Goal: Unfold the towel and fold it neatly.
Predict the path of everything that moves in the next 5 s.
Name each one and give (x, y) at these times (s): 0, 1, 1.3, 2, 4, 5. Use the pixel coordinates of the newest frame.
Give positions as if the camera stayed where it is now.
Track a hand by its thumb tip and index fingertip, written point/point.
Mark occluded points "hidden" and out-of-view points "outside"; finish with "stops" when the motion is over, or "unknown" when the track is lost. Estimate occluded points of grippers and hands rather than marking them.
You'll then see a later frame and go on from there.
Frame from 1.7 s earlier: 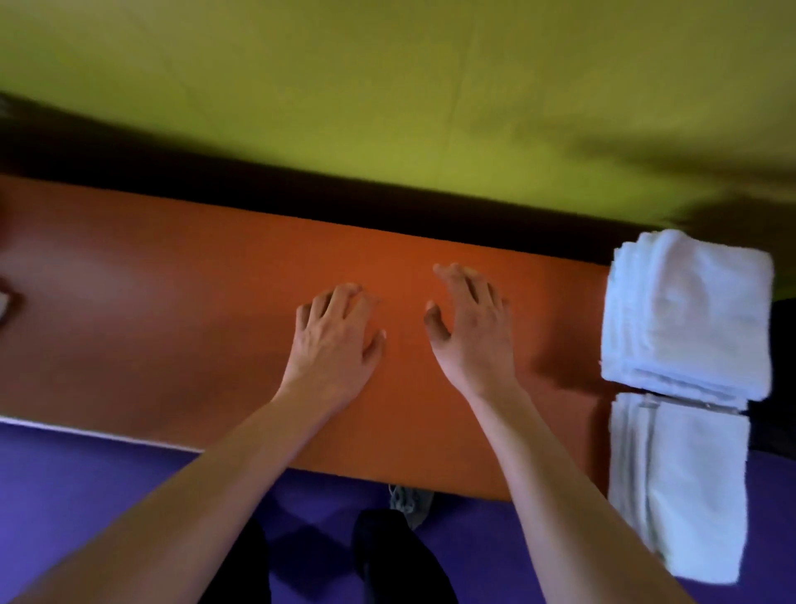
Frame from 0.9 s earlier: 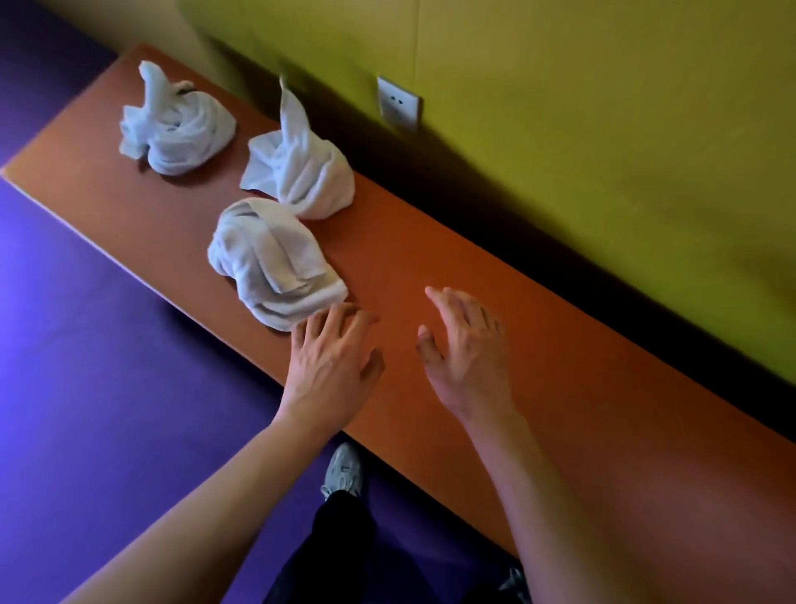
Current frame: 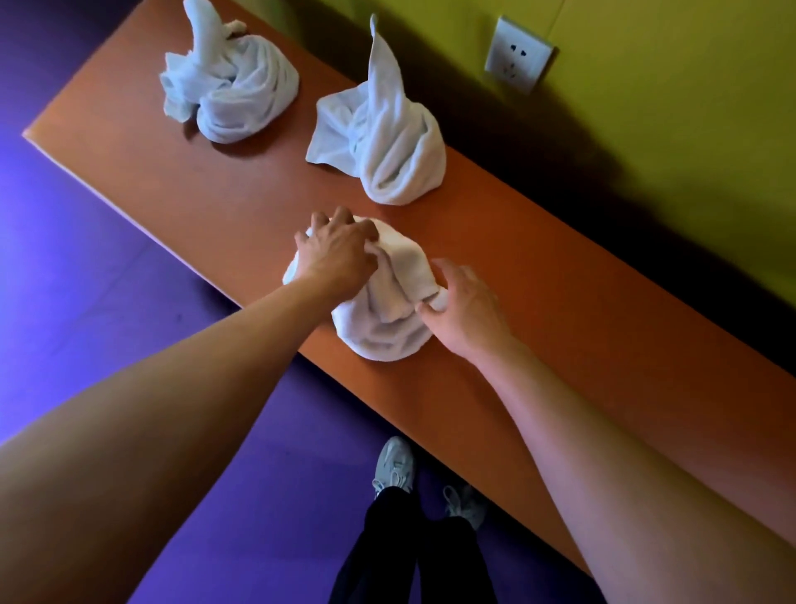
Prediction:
white terry towel: (379, 293) outside hidden hidden outside (658, 446)
left hand: (372, 252)/(373, 234) (771, 453)/(691, 443) unknown
right hand: (414, 303)/(432, 262) (795, 542)/outside unknown

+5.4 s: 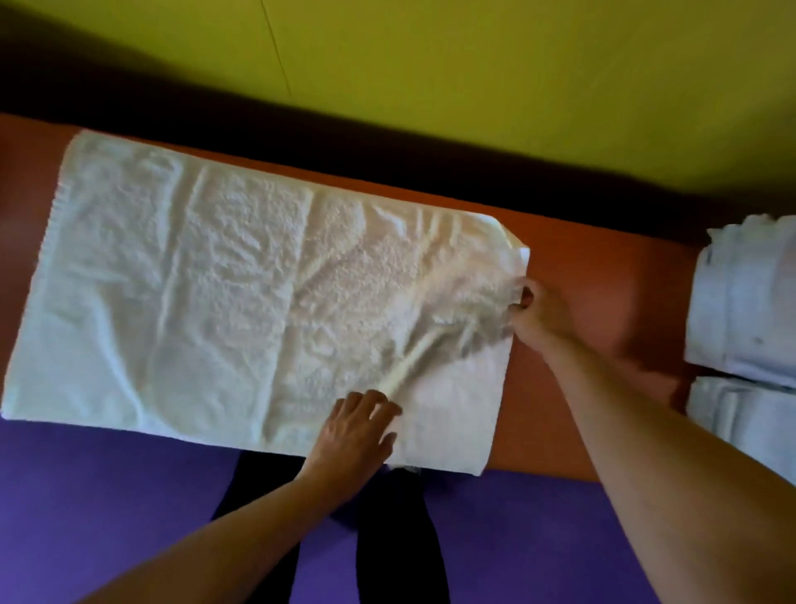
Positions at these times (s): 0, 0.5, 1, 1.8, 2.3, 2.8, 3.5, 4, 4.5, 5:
white terry towel: (284, 318) (285, 319) (280, 313) (137, 319) (198, 313) (203, 294) (221, 350) (188, 306) (215, 285) (208, 290)
left hand: (392, 442)/(398, 416) (429, 488)/(460, 459) (371, 434)/(366, 447) outside outside (23, 397)/(11, 406) (34, 485)/(34, 527) outside (66, 234)/(43, 213) (185, 351)/(193, 310)
right hand: (510, 305)/(512, 280) (511, 275)/(511, 251) (491, 222)/(486, 205) (72, 86)/(76, 73) (79, 204)/(85, 181) (238, 420)/(258, 428) (301, 482)/(294, 480) (307, 319)/(290, 321) (296, 250)/(327, 235) (287, 301)/(303, 300)

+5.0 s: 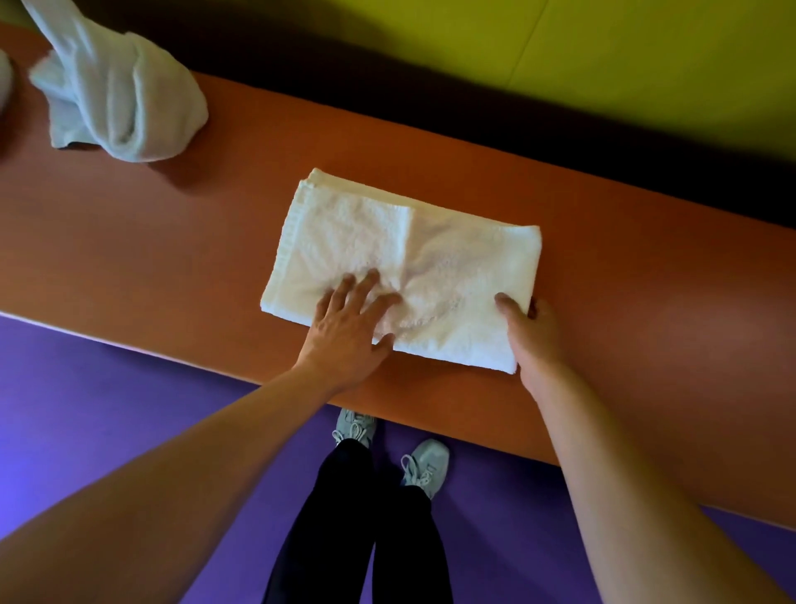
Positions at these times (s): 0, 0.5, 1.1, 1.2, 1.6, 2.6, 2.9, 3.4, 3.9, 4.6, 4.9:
white terry towel: (408, 274) (392, 292) (352, 320) (350, 325) (343, 342) (360, 328) (408, 315) (629, 349) outside outside outside
left hand: (393, 334)/(399, 293) (428, 403)/(424, 365) (309, 410)/(319, 402) (283, 392)/(301, 372) (260, 342)/(283, 324) (288, 332)/(284, 325) (337, 328)/(331, 306) (607, 352)/(603, 343) outside outside outside
right hand: (498, 293)/(506, 294) (453, 369)/(448, 367) (415, 389)/(408, 367) (409, 385)/(404, 367) (391, 346)/(405, 318) (404, 336)/(410, 341) (470, 344)/(473, 339) (786, 412)/(783, 399) outside outside outside

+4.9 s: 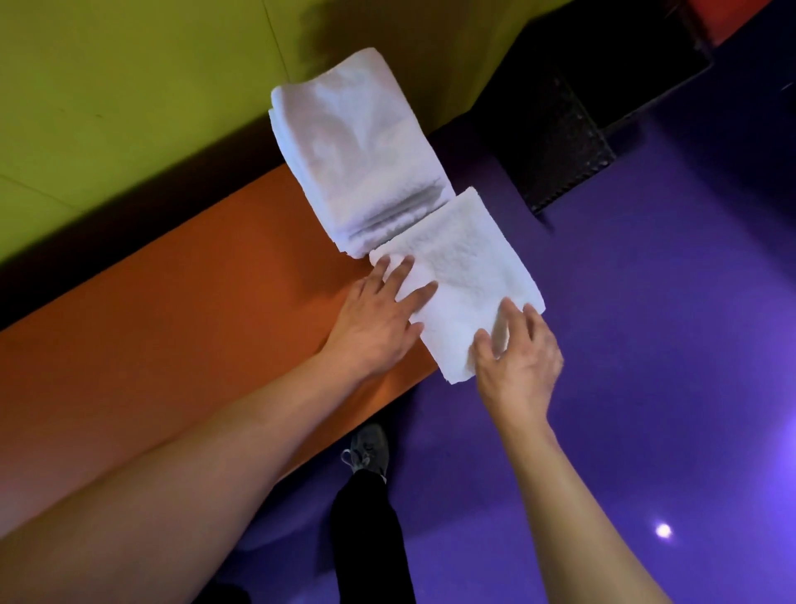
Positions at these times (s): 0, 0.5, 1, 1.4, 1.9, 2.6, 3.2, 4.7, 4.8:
left hand: (424, 317)/(433, 275) (283, 337)/(285, 298) outside outside outside outside outside unknown
right hand: (486, 335)/(513, 302) (325, 325)/(321, 276) outside outside outside outside outside outside outside

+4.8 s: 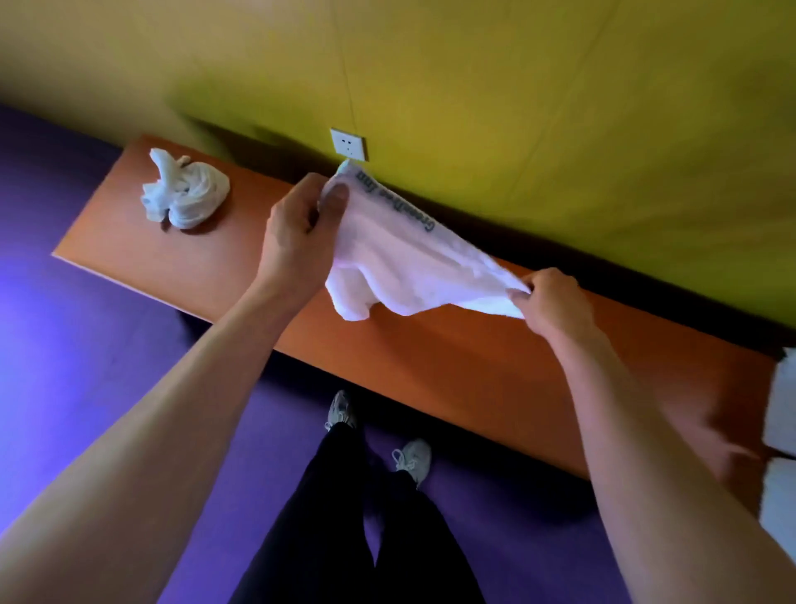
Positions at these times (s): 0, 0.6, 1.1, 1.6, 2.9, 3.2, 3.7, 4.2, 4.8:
white towel with green lettering: (408, 255) (592, 312) (435, 287) (400, 316) (401, 294) (408, 302) (418, 308) (424, 314) (408, 308)
left hand: (341, 190)/(334, 221) (486, 332)/(476, 323) (351, 328)/(349, 331) (307, 324)/(307, 325) (434, 397)/(442, 381) (477, 395)/(466, 408) (474, 382)/(474, 385) (475, 406)/(469, 414) (420, 378)/(418, 377)
right hand: (516, 291)/(520, 286) outside (479, 164)/(467, 168) (405, 221)/(401, 225) (503, 340)/(503, 329) (540, 341)/(551, 330) (554, 331)/(555, 327) (556, 333)/(555, 331) (508, 282)/(508, 280)

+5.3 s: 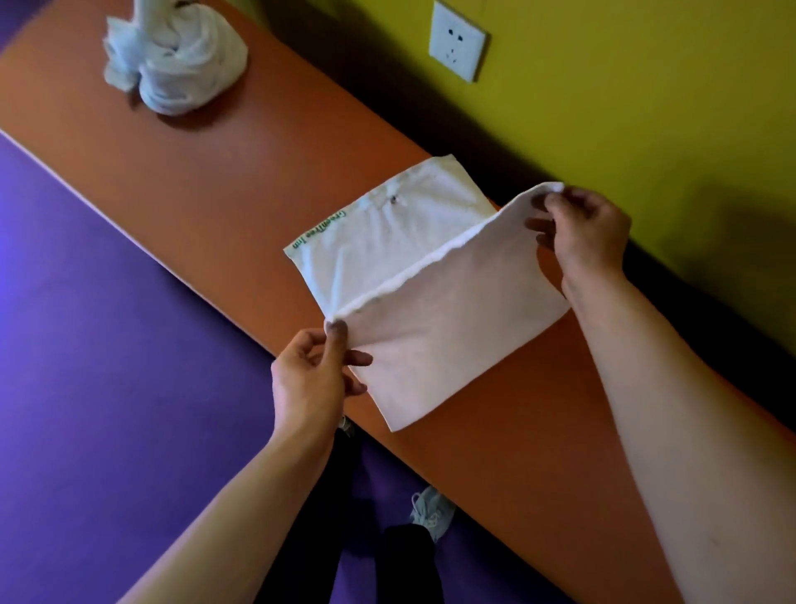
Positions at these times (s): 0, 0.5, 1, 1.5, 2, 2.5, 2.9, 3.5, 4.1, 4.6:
white towel with green lettering: (429, 299) (402, 266) (414, 271) (421, 280) (415, 370) (424, 363) (430, 340) (429, 330) (427, 341) (426, 369)
left hand: (336, 321)/(347, 340) (286, 236)/(299, 253) (302, 248)/(290, 233) (302, 293)/(291, 287) (299, 433)/(298, 399) (310, 388)/(312, 378) (350, 281)/(353, 277) (404, 394)/(423, 361) (381, 408)/(394, 364) (373, 457)/(395, 428)
right hand: (550, 199)/(545, 196) (469, 137)/(465, 143) (461, 309)/(474, 321) (435, 389)/(441, 396) (472, 476)/(487, 468) (530, 434)/(517, 432) (539, 330)/(534, 333) (509, 337)/(544, 307) (467, 410)/(498, 398) (465, 438)/(460, 431)

